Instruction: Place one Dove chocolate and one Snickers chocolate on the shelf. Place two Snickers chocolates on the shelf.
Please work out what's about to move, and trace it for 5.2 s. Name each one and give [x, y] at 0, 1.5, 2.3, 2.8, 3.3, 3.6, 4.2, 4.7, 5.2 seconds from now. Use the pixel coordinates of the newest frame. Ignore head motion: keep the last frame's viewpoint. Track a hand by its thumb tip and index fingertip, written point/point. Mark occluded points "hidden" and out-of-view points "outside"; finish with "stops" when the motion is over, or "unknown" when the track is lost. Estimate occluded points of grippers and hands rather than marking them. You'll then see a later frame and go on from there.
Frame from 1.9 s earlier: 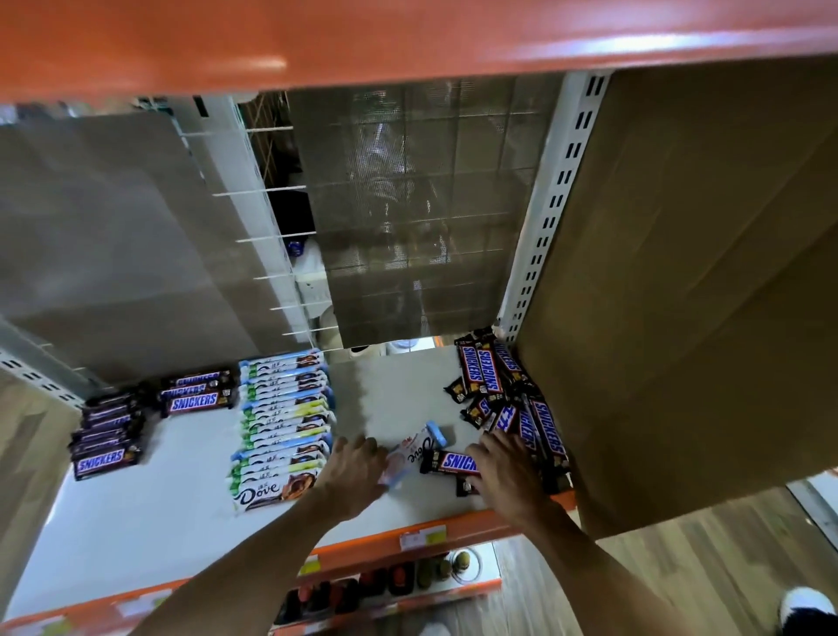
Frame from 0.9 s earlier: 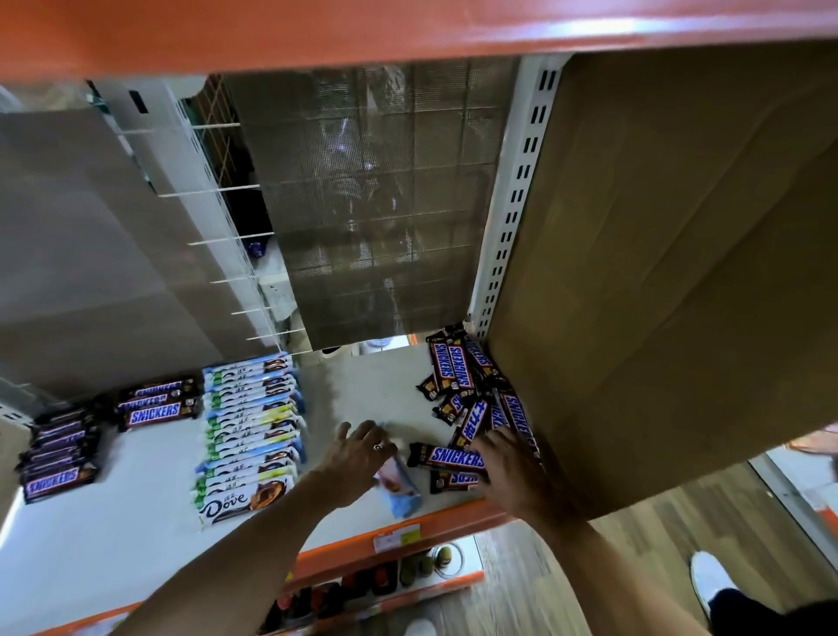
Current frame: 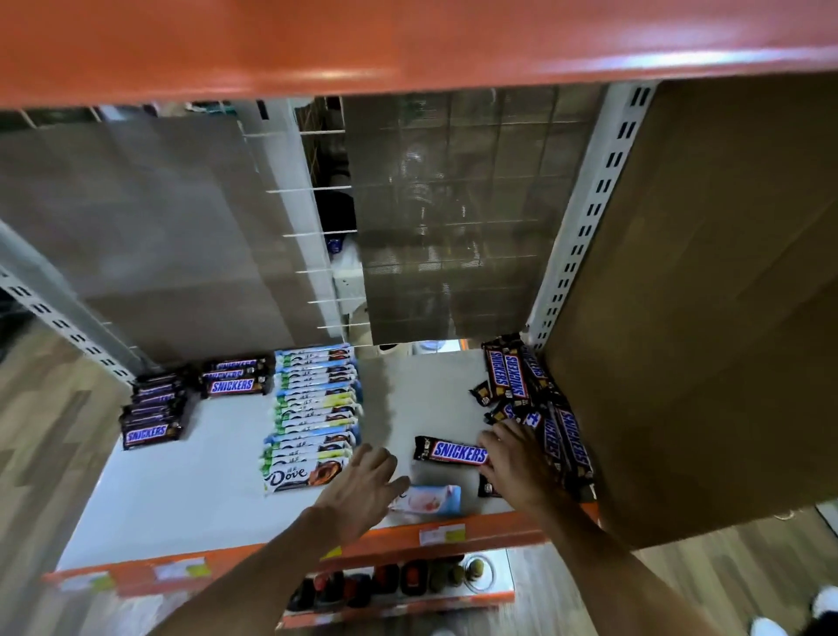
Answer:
light blue and pink Dove bar: [422, 500] [319, 481] stops
brown Snickers bar: [453, 451] [399, 360] [397, 351] stops
brown Snickers bar: [490, 486] [490, 486] [490, 486] [490, 486] [490, 486] [490, 486] [490, 486] [490, 486] [522, 489]
left hand: [369, 526]/[388, 494] [290, 504]/[299, 480] [290, 510]/[296, 482] [292, 508]/[295, 483] [303, 484]/[300, 459] [332, 469]/[333, 436] [461, 507]/[475, 466] [490, 515]/[503, 472] [474, 520]/[487, 483]
right hand: [485, 485]/[487, 460] [430, 372]/[416, 345] [444, 368]/[428, 351] [441, 369]/[429, 349] [427, 395]/[430, 370] [462, 435]/[468, 411] [563, 557]/[575, 521] [573, 491]/[582, 481] [575, 487]/[577, 489]

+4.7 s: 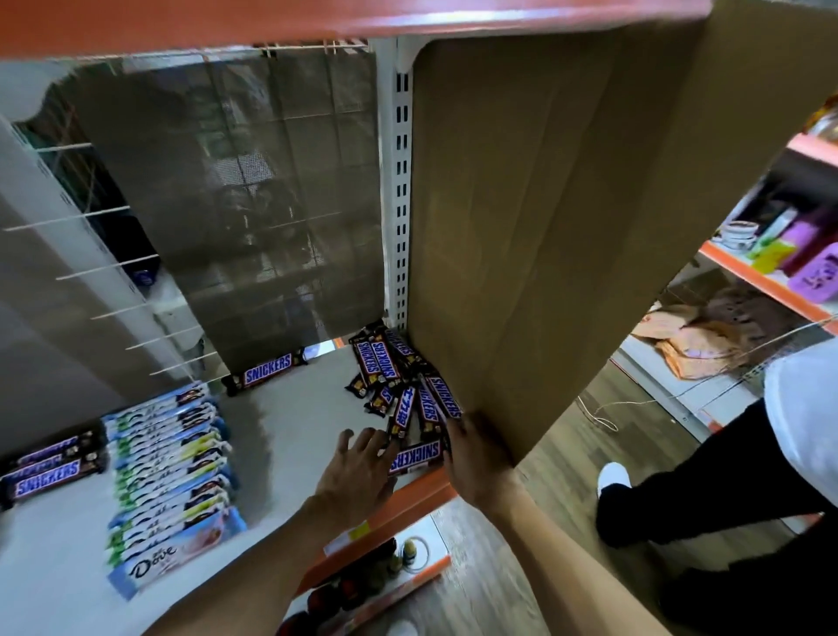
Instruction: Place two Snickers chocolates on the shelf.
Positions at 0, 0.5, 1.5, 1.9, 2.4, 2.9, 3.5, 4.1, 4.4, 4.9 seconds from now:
brown Snickers bar: [416, 455] [411, 466] [355, 472] [338, 462] [337, 468] [343, 474] [337, 476] [334, 473] [325, 455] [307, 429]
brown Snickers bar: [443, 397] [442, 396] [435, 409] [430, 418] [426, 423] [417, 427] [378, 441] [358, 437] [329, 424] [297, 406]
left hand: [386, 498]/[388, 453] [373, 509]/[378, 469] [321, 540]/[316, 501] [334, 495]/[321, 454] [318, 497]/[352, 446] [319, 524]/[321, 482] [295, 527]/[308, 488] [291, 504]/[299, 467] [290, 483]/[291, 455] [276, 456]/[278, 431]
right hand: [449, 446]/[455, 433] [454, 441]/[458, 442] [431, 436]/[449, 427] [439, 467]/[449, 448] [431, 459]/[439, 439] [422, 459]/[431, 448] [408, 473]/[397, 442] [397, 452]/[390, 430] [367, 431]/[359, 414] [325, 395]/[322, 386]

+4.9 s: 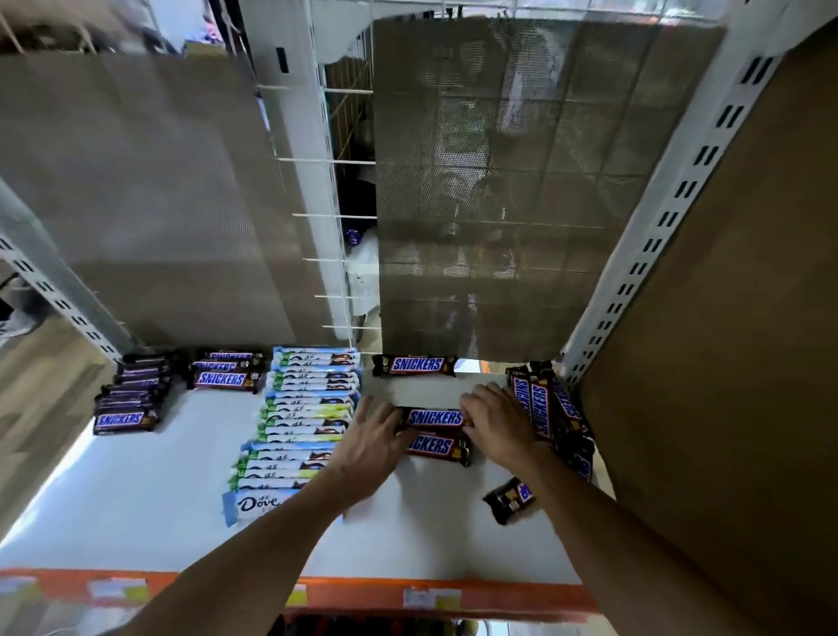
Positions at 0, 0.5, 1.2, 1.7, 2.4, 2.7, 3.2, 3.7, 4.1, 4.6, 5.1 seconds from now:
brown Snickers bar: [431, 446] [421, 406] [420, 385] [413, 385] stops
brown Snickers bar: [433, 418] [422, 384] [424, 372] [415, 373] stops
brown Snickers bar: [517, 496] [517, 496] [517, 496] [517, 496] [517, 496] [517, 496] [535, 478] [490, 504] [452, 504] [442, 503] [466, 510]
brown Snickers bar: [580, 459] [580, 459] [580, 459] [580, 459] [580, 459] [580, 459] [591, 484] [582, 492] [549, 509] [511, 515] [529, 510]
left hand: [393, 459]/[405, 434] [378, 426]/[400, 393] [388, 392]/[403, 367] [390, 428]/[405, 384] [454, 498]/[478, 441] [501, 523]/[525, 466] [492, 542]/[515, 511] [429, 555]/[465, 529] [386, 539]/[426, 497] [413, 555]/[414, 506] [436, 576]/[457, 537]
right hand: [465, 420]/[464, 409] [449, 383]/[452, 379] [458, 376]/[447, 366] [461, 417]/[468, 386] [529, 517]/[552, 469] [568, 547]/[592, 500] [557, 539]/[563, 492] [548, 538]/[560, 507] [558, 566]/[560, 532] [540, 562]/[539, 533] [545, 535]/[561, 507]

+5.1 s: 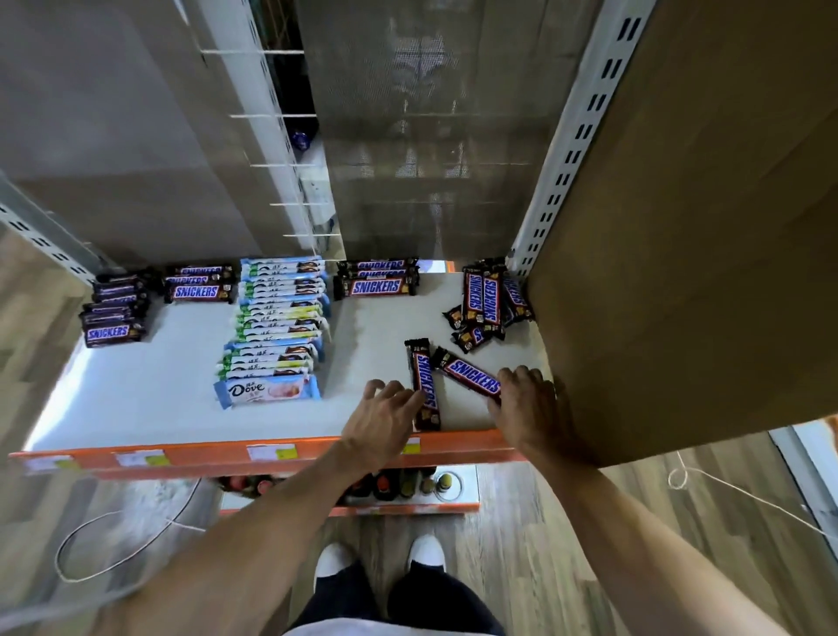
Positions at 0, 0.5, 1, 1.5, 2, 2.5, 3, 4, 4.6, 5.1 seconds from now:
brown Snickers bar: [423, 383] [426, 381] [409, 390] [390, 342] [386, 309] [386, 303] [386, 300] stops
brown Snickers bar: [470, 375] [472, 372] [420, 357] [394, 320] [388, 292] [384, 288] stops
left hand: [399, 431]/[415, 402] [414, 400]/[438, 368] [366, 400]/[381, 376] [356, 359]/[372, 330] [355, 324]/[373, 299] [358, 312]/[364, 298] [360, 313]/[361, 286] [393, 339]/[393, 292] [438, 360]/[444, 311] [483, 348]/[486, 308]
right hand: [487, 395]/[501, 374] [496, 413]/[504, 391] [454, 393]/[456, 371] [419, 328]/[417, 302] [413, 294]/[414, 279] [404, 284]/[408, 280] [408, 270]/[412, 263] [427, 329]/[434, 295] [471, 361]/[486, 320] [485, 357]/[494, 312]

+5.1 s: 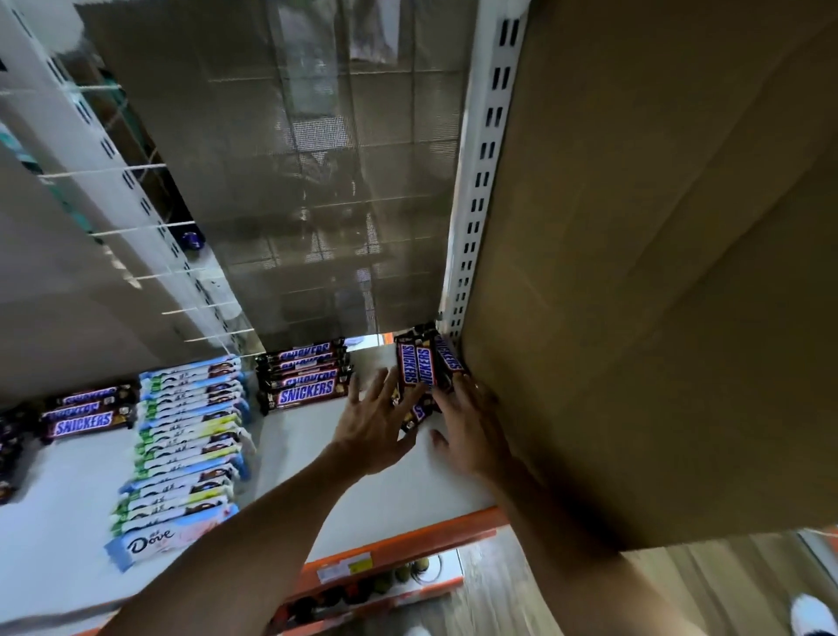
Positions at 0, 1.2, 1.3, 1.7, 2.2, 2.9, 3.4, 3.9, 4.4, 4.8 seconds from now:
brown Snickers bar: [407, 365] [380, 413] [377, 421] [370, 447] [359, 472] [370, 480] [367, 489] [348, 504] [334, 512] [345, 500]
brown Snickers bar: [424, 368] [431, 402] [430, 410] [418, 448] [415, 460] [415, 478] [423, 476] [426, 483] [425, 464] [367, 461]
left hand: [424, 428]/[421, 382] [376, 486]/[379, 457] [376, 492]/[380, 462] [364, 540]/[374, 495] [362, 558]/[375, 516] [347, 487]/[370, 439] [330, 493]/[356, 448] [304, 496]/[325, 465] [269, 552]/[287, 515] [294, 523]/[307, 497]
right hand: [430, 435]/[430, 384] [439, 471]/[431, 449] [441, 477]/[432, 455] [444, 504]/[445, 492] [439, 521]/[447, 481] [412, 509]/[424, 451] [398, 502]/[407, 459] [463, 464]/[439, 444] [450, 482]/[451, 445] [403, 465]/[391, 435]

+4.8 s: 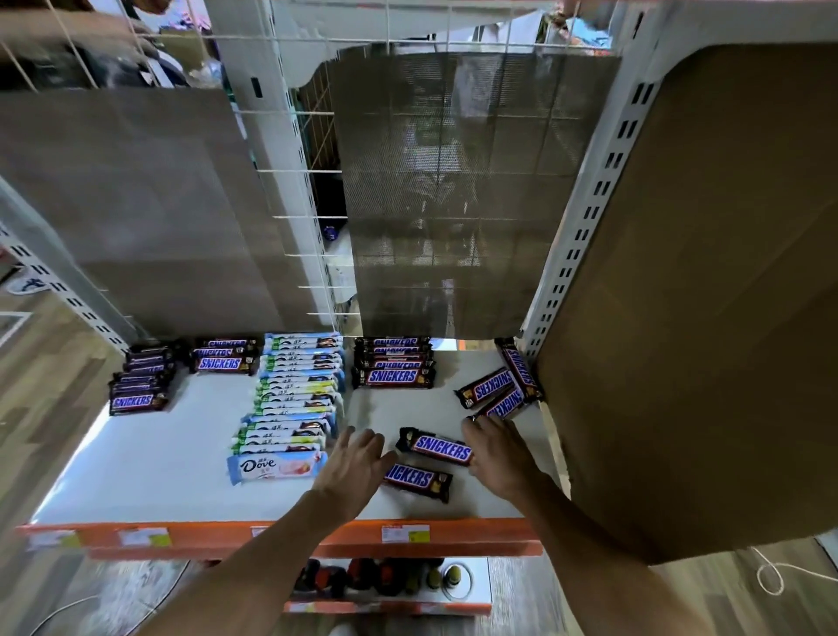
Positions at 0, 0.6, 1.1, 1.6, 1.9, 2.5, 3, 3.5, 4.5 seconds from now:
brown Snickers bar: [412, 477] [401, 412] [399, 393] [400, 394] [393, 394] stops
brown Snickers bar: [439, 447] [406, 396] [401, 381] [401, 382] [394, 382] stops
brown Snickers bar: [503, 405] [503, 405] [503, 405] [503, 405] [503, 405] [499, 412] [479, 444] [459, 460] [459, 475]
brown Snickers bar: [520, 368] [520, 368] [520, 368] [520, 368] [516, 362] [519, 380] [524, 432] [512, 444] [496, 456]
left hand: [368, 484]/[383, 464] [360, 439]/[381, 405] [370, 407]/[379, 388] [369, 411]/[377, 390] [435, 427]/[442, 400] [465, 469]/[484, 434] [424, 515]/[453, 478] [412, 516]/[439, 494] [403, 488]/[429, 464]
right hand: [471, 459]/[465, 429] [428, 393]/[430, 380] [431, 373]/[429, 372] [443, 371]/[442, 370] [510, 390]/[517, 360] [521, 406]/[522, 388] [538, 462]/[547, 440] [518, 475]/[535, 459] [524, 486]/[527, 464]

